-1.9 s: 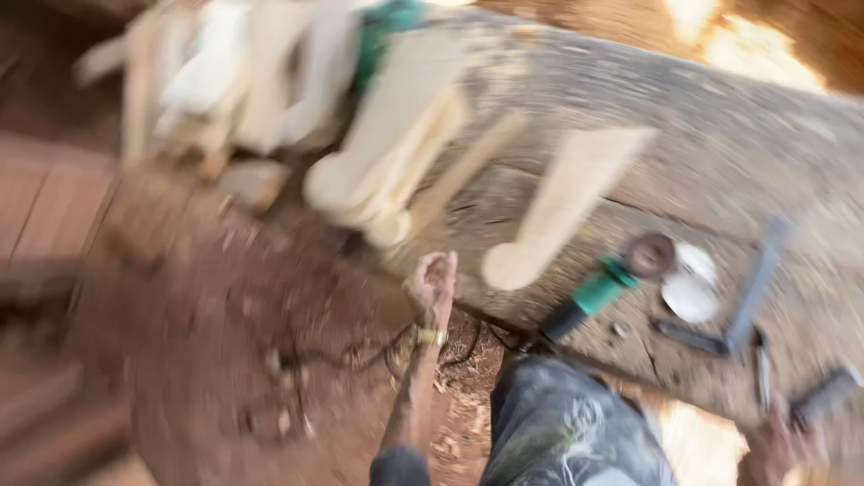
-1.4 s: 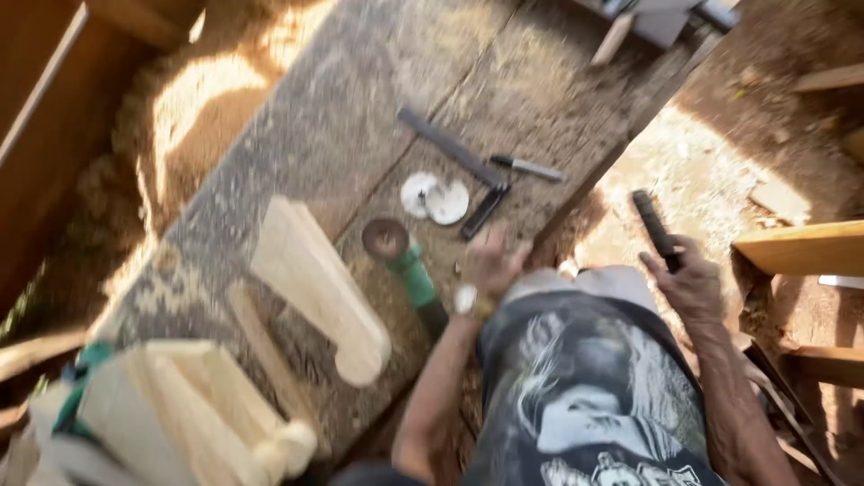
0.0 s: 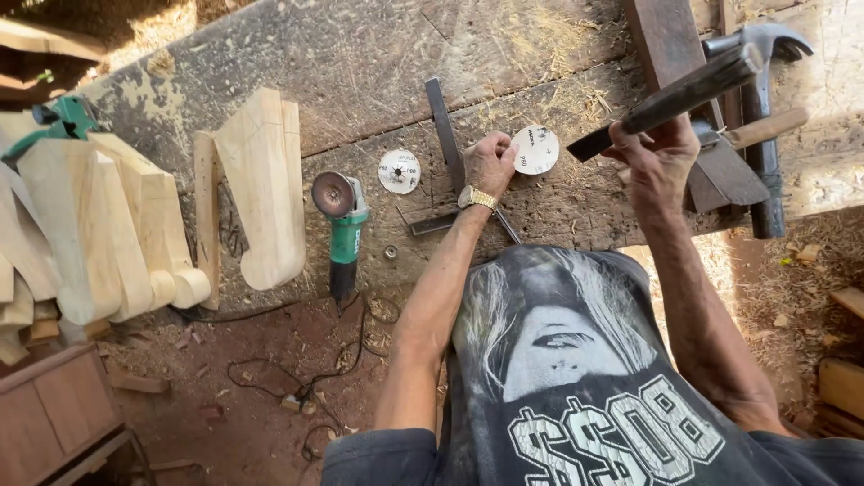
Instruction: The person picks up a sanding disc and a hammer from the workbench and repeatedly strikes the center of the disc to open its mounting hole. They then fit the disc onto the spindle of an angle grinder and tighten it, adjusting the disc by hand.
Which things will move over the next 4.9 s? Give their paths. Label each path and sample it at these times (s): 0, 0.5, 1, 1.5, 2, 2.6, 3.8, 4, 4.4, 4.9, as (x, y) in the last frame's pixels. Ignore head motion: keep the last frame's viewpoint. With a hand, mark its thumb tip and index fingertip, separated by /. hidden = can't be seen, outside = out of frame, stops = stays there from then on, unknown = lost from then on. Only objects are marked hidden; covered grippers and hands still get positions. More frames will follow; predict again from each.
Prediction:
dark-handled chisel: (661, 105) (520, 161) (458, 147) (474, 139) (467, 141) (473, 139) hidden hidden (511, 140) (475, 147)
black-handled claw hammer: (763, 121) (763, 121) (761, 123) (811, 109) (860, 243) (655, 235) (573, 169) (586, 192) (615, 218) (601, 227)
left hand: (512, 143)/(508, 140) (536, 201)/(538, 187) (502, 154)/(493, 149) (516, 147)/(509, 150) (508, 144)/(504, 150) (512, 145)/(505, 152) (511, 151)/(513, 140) (514, 153)/(514, 140) (522, 142)/(515, 142) (514, 150)/(511, 162)
right hand: (619, 118)/(635, 107) (527, 186)/(527, 164) (730, 93)/(764, 73) (807, 67)/(823, 58) (834, 205)/(826, 210) (635, 250)/(640, 208) (572, 183)/(539, 154) (570, 205)/(550, 164) (590, 189)/(589, 144) (577, 194)/(569, 163)

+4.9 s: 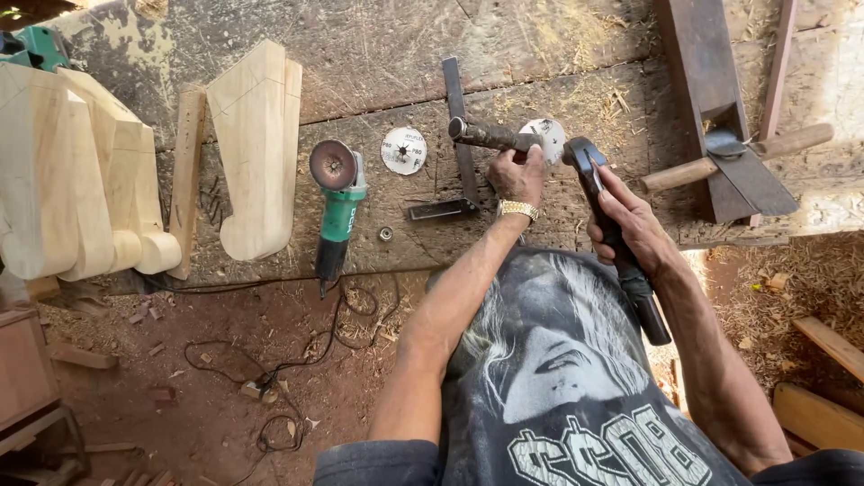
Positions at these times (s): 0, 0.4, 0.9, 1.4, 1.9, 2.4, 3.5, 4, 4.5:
dark-handled chisel: (497, 136) (494, 131) (539, 104) (544, 104) (551, 112) hidden (560, 150) (496, 117) (503, 116)
black-handled claw hammer: (616, 232) (613, 225) (613, 220) (614, 217) (610, 217) (616, 153) (616, 202) (611, 200) (610, 198)
left hand: (536, 144)/(530, 157) (537, 141)/(529, 142) (547, 141)/(549, 128) (550, 140)/(552, 122) (547, 141)/(547, 130) (551, 142)/(560, 133) (550, 148)/(555, 145) (535, 135)/(527, 138) (539, 135)/(532, 136)
right hand: (602, 193)/(595, 163) (605, 184)/(597, 157) (605, 181)/(598, 155) (606, 176)/(597, 153) (602, 176)/(594, 153) (605, 158)/(592, 114) (621, 157)/(601, 142) (599, 155)/(589, 138) (600, 155)/(588, 139)

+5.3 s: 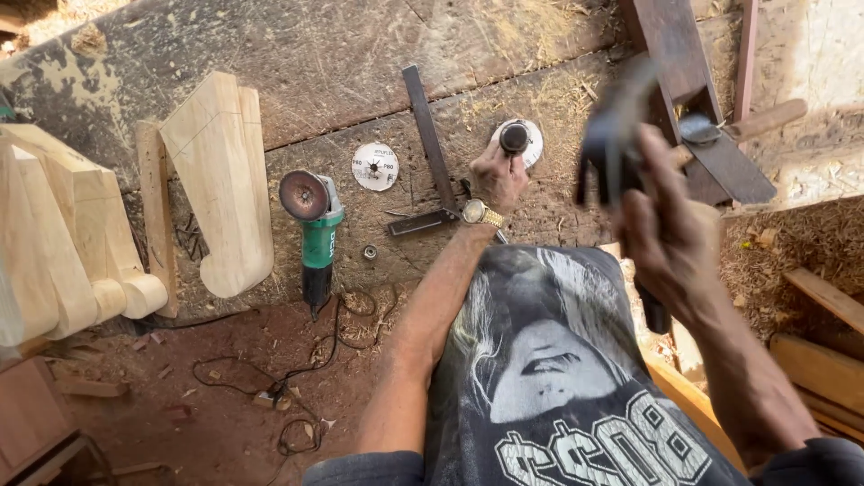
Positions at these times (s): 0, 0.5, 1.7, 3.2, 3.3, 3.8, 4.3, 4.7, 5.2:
dark-handled chisel: (513, 139) (523, 144) (452, 152) (498, 98) (507, 105) (503, 106) (499, 108) (496, 109) (447, 113)
black-handled claw hammer: (637, 196) (650, 220) (593, 222) (602, 213) (605, 211) (587, 169) (601, 205) (625, 202) (630, 170)
left hand: (515, 145)/(515, 137) (519, 152)/(519, 145) (496, 136)/(498, 141) (515, 125)/(512, 118) (514, 126)/(509, 129) (519, 132)/(519, 129) (519, 119)/(518, 116) (519, 128)/(511, 122) (494, 123)/(488, 123)
right hand: (634, 194)/(645, 137) (627, 221)/(631, 181) (576, 183)/(562, 155) (582, 170)/(569, 144) (590, 168)/(586, 132) (580, 165)/(569, 117) (577, 206)/(568, 161) (587, 173)/(621, 115) (610, 157)/(632, 115)

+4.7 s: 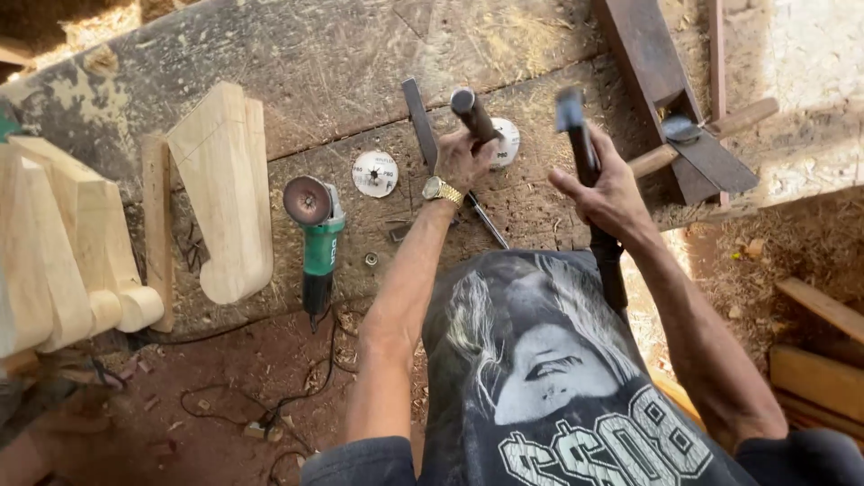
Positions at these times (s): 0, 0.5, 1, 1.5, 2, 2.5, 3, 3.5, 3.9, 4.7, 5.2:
dark-handled chisel: (477, 119) (431, 123) (455, 109) (453, 107) (467, 111) (427, 138) (423, 130) (435, 90) (456, 88) (481, 95) (457, 96)
black-handled claw hammer: (594, 192) (604, 168) (594, 159) (595, 163) (562, 76) (595, 181) (583, 198) (591, 202) (585, 201) (571, 162) (571, 158)
left hand: (498, 135)/(492, 130) (475, 130)/(469, 132) (489, 123)/(483, 126) (488, 125)/(483, 126) (489, 131)/(480, 125) (471, 134)/(468, 136) (465, 142)/(462, 147) (468, 121)/(462, 118) (475, 122)/(471, 115) (479, 126)/(479, 116) (472, 128)/(465, 129)
right hand: (558, 166)/(583, 111) (585, 158)/(601, 118) (577, 155)/(604, 110) (582, 157)/(598, 132) (519, 69)/(538, 68) (551, 146)/(566, 170) (544, 159)/(557, 186) (550, 167)/(558, 190) (546, 167)/(557, 192) (536, 154)/(552, 154) (529, 141)/(546, 145)

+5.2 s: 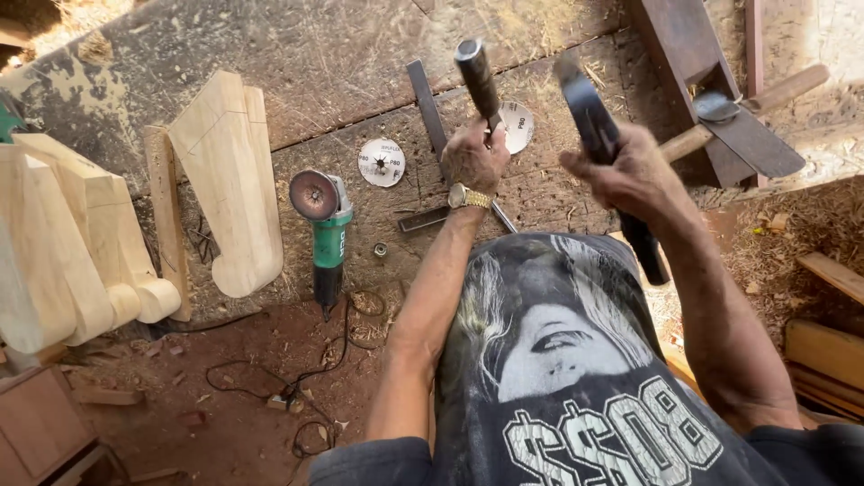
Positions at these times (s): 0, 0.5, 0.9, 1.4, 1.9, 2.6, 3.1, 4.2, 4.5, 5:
dark-handled chisel: (482, 88) (465, 92) (475, 84) (494, 125) (462, 82) (472, 87) (477, 84) (471, 92) (473, 89) (511, 87)
black-handled claw hammer: (613, 165) (595, 191) (594, 191) (608, 101) (594, 198) (594, 194) (593, 195) (585, 189) (583, 192) (620, 135)
left hand: (498, 123)/(490, 123) (498, 118)/(491, 107) (500, 117)/(493, 111) (502, 122)/(503, 106) (492, 117)/(488, 123) (499, 118)/(491, 111) (500, 119)/(492, 112) (495, 120)/(487, 115) (497, 119)/(490, 112) (500, 120)/(497, 112)
right hand: (568, 145)/(586, 150) (548, 169)/(567, 175) (546, 173)/(567, 178) (574, 78)/(593, 84) (548, 178)/(567, 185) (545, 179)/(567, 186) (545, 180)/(565, 186) (538, 173)/(558, 181) (536, 177)/(559, 182) (573, 120)/(582, 127)

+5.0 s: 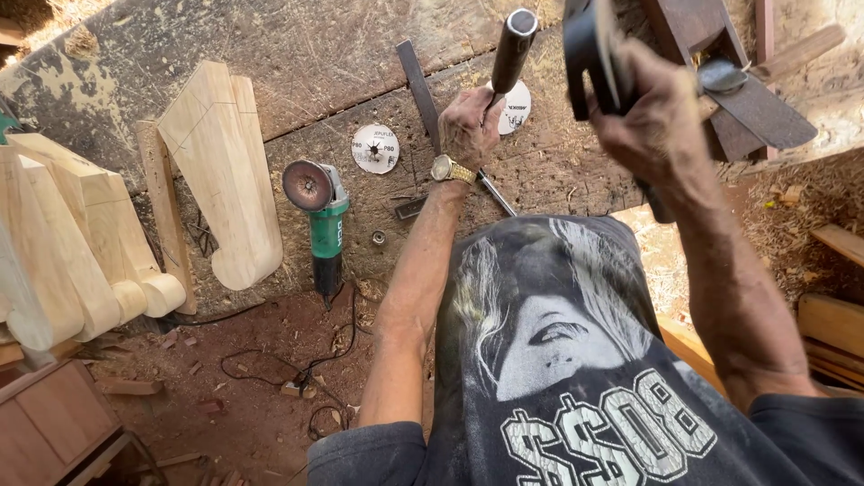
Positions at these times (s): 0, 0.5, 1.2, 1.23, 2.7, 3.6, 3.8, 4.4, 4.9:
dark-handled chisel: (509, 61) (466, 58) (474, 57) (475, 57) (473, 61) (492, 52) (490, 50) (526, 65) (533, 69)
black-handled claw hammer: (624, 108) (596, 158) (589, 170) (589, 170) (595, 172) (591, 174) (592, 174) (609, 168) (622, 121)
right hand: (573, 94)/(583, 101) (547, 126)/(565, 138) (539, 147)/(564, 160) (539, 148)/(564, 160) (548, 151)/(565, 159) (542, 156)/(567, 168) (542, 156)/(568, 169) (559, 141)/(578, 151) (577, 105)/(593, 104)

